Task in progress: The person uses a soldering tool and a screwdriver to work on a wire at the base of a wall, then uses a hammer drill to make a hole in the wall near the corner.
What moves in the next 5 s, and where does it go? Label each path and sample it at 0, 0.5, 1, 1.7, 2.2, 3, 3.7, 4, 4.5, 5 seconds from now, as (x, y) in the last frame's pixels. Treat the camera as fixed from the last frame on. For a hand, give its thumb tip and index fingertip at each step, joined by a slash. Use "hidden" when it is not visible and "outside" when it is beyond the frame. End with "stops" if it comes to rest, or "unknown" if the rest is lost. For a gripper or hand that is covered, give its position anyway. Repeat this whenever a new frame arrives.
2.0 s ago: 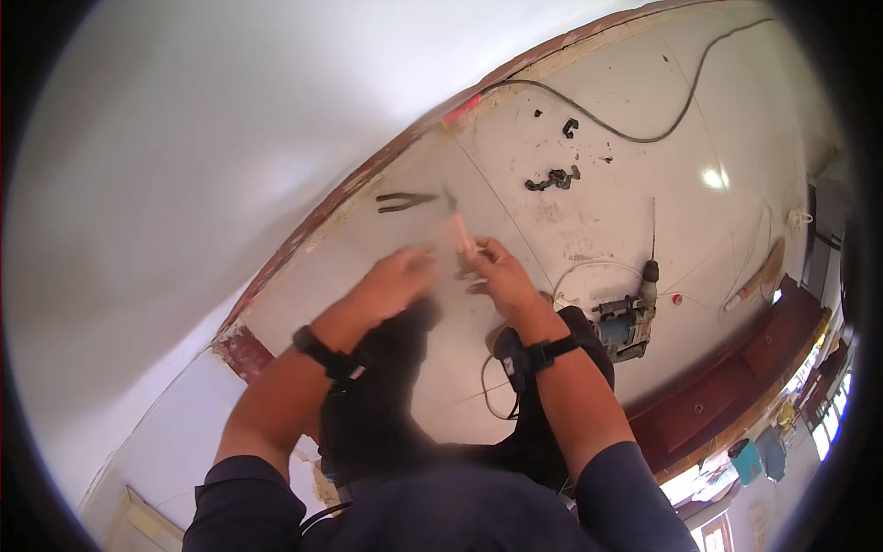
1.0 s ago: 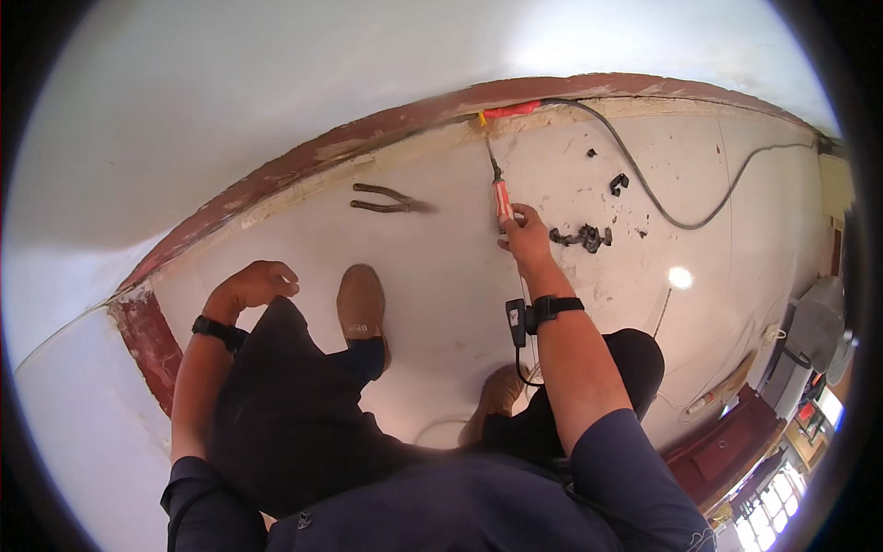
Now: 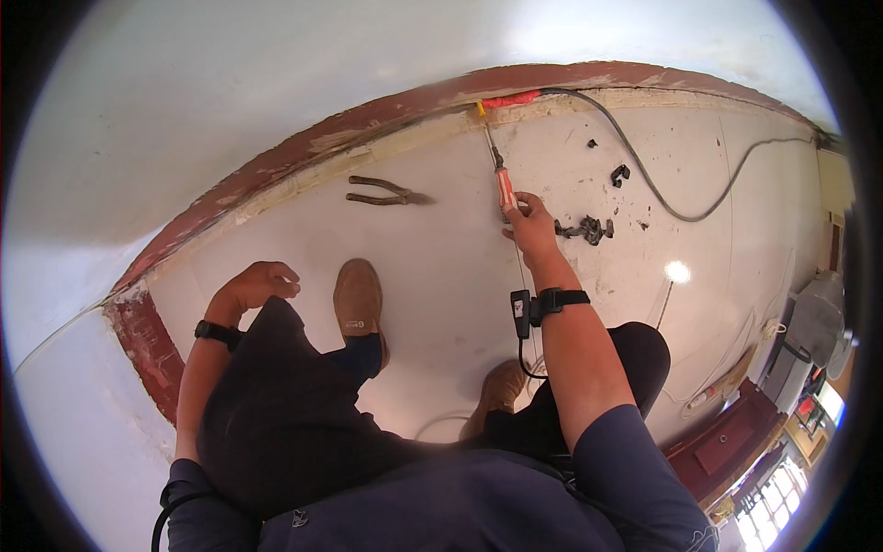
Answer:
right hand: (506, 202)/(512, 194) (511, 199)/(512, 195) (507, 194)/(505, 194) (517, 188)/(507, 195) (520, 187)/(506, 197) (518, 186)/(509, 197) (509, 181)/(491, 202) (509, 176)/(492, 199) (504, 174)/(490, 196) (503, 175)/(520, 184)

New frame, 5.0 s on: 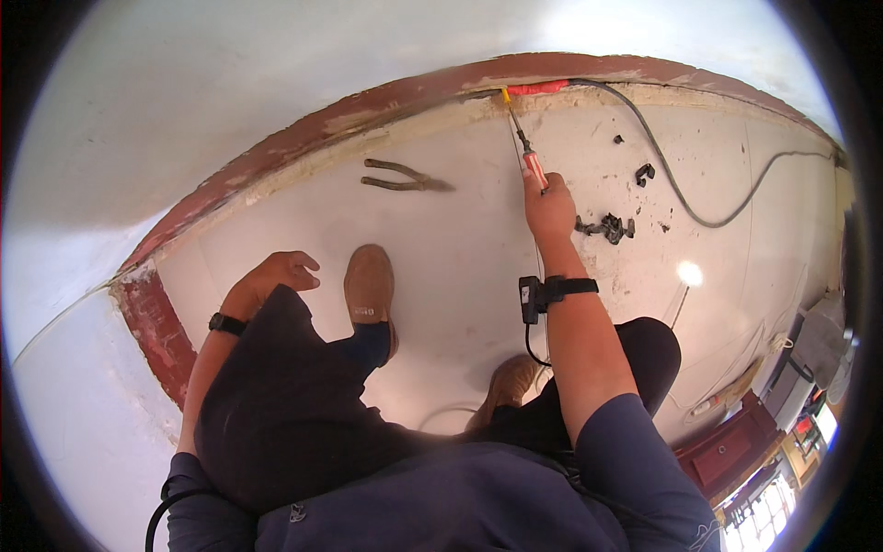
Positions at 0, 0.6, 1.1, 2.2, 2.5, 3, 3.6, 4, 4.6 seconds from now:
red and white striped screwdriver: (531, 161) (517, 162) (522, 160) (513, 161) (514, 161) (519, 159) (526, 160) (528, 159) (512, 159)
right hand: (527, 167)/(544, 177) (531, 161)/(513, 184) (523, 160)/(520, 182) (525, 160)/(510, 183) (527, 160)/(509, 178) (528, 157)/(511, 179) (521, 162)/(534, 176) (524, 161)/(536, 174) (522, 158)/(503, 178)

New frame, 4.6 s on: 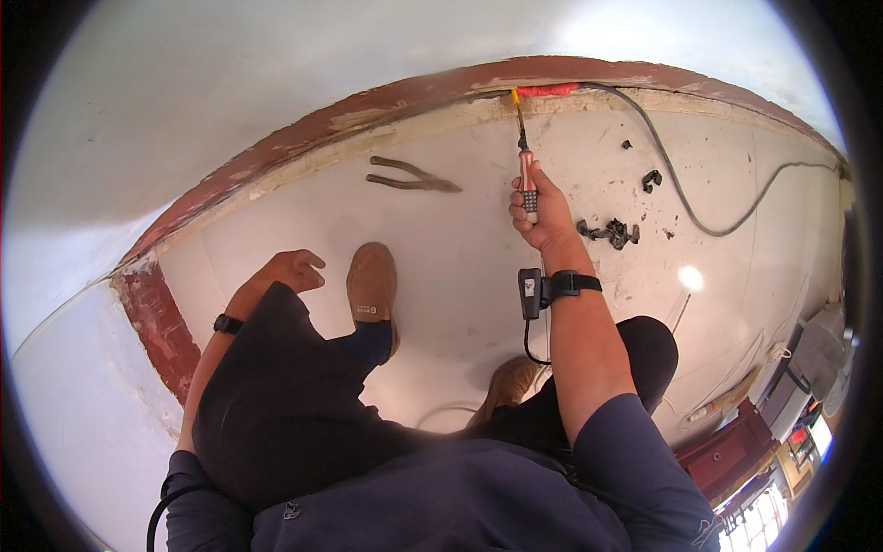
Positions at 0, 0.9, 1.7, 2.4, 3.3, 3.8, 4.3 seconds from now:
right hand: (536, 162)/(516, 181) (544, 160)/(521, 182) (537, 160)/(527, 181) (535, 158)/(547, 175) (531, 163)/(541, 177) (530, 161)/(538, 179) (525, 162)/(525, 183)

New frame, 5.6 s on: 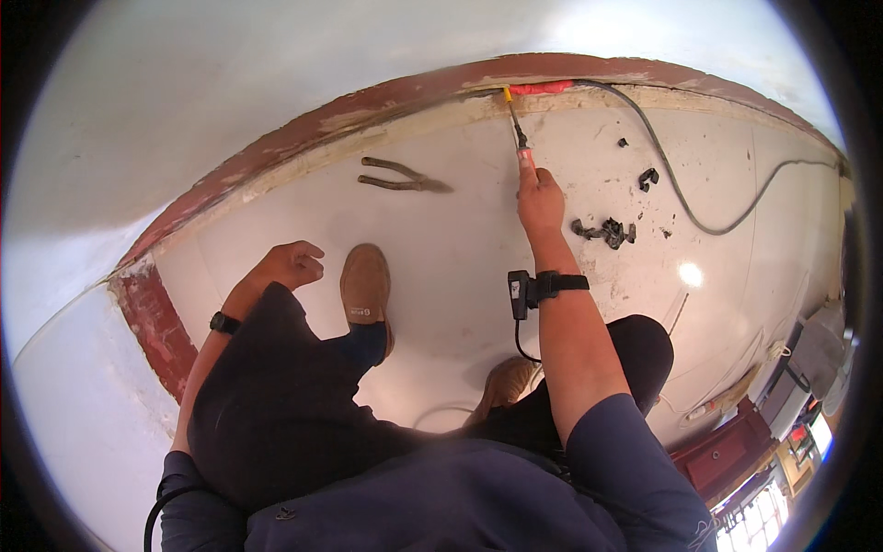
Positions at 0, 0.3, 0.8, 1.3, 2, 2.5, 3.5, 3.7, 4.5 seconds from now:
right hand: (521, 161)/(527, 175) (525, 158)/(509, 174) (519, 159)/(507, 177) (522, 155)/(512, 175) (521, 154)/(510, 177) (516, 153)/(505, 175) (517, 160)/(520, 176) (526, 150)/(509, 171) (511, 160)/(528, 173)

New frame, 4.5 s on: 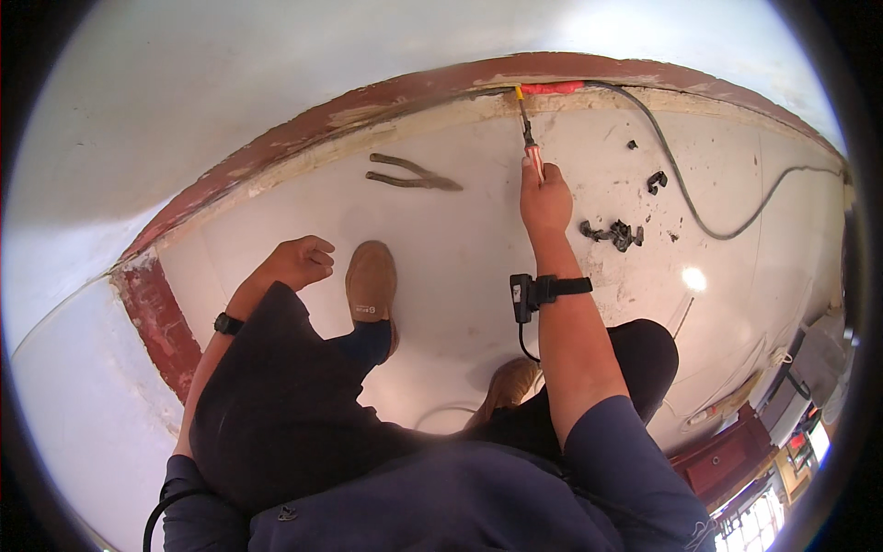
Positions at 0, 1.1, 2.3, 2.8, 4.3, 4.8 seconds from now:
red and white striped screwdriver: (534, 156) (531, 155) (519, 172) (497, 188) (493, 195) (493, 195)
left hand: (328, 270)/(330, 250) (330, 268)/(333, 249) (330, 265)/(332, 245) (329, 265)/(331, 246) (309, 279)/(308, 261) (306, 285)/(308, 266)
right hand: (524, 159)/(540, 173) (531, 154)/(521, 171) (517, 184)/(528, 187) (501, 190)/(516, 196) (555, 81)/(547, 76) (560, 77)/(548, 72)

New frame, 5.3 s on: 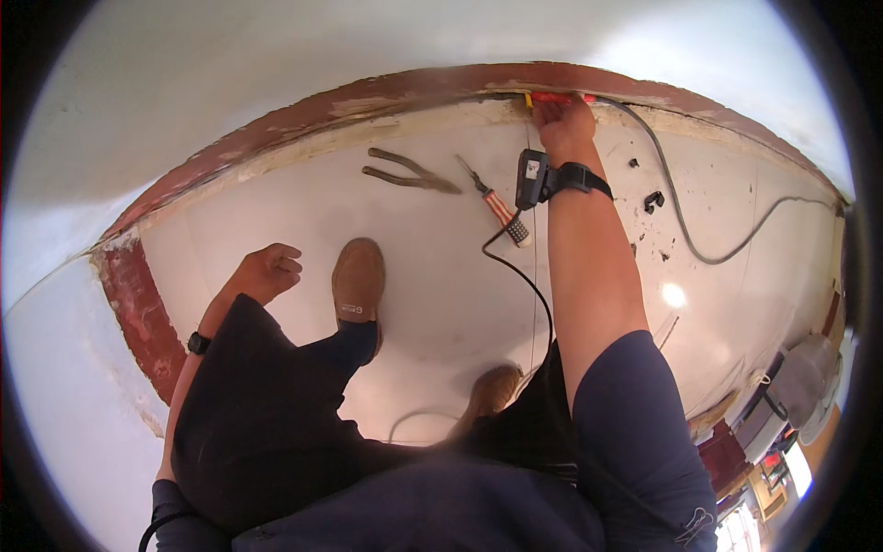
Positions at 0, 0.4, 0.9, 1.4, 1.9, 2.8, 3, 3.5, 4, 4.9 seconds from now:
left hand: (294, 277)/(295, 256) (293, 281)/(295, 263) (332, 240)/(335, 221) (340, 213)/(343, 196) (381, 200)/(385, 193) unknown
right hand: (572, 92)/(561, 85) (573, 95)/(563, 85) (509, 199)/(524, 198) (491, 233)/(505, 225) (584, 230)/(601, 219) outside outside outside outside (758, 480)/(751, 479)

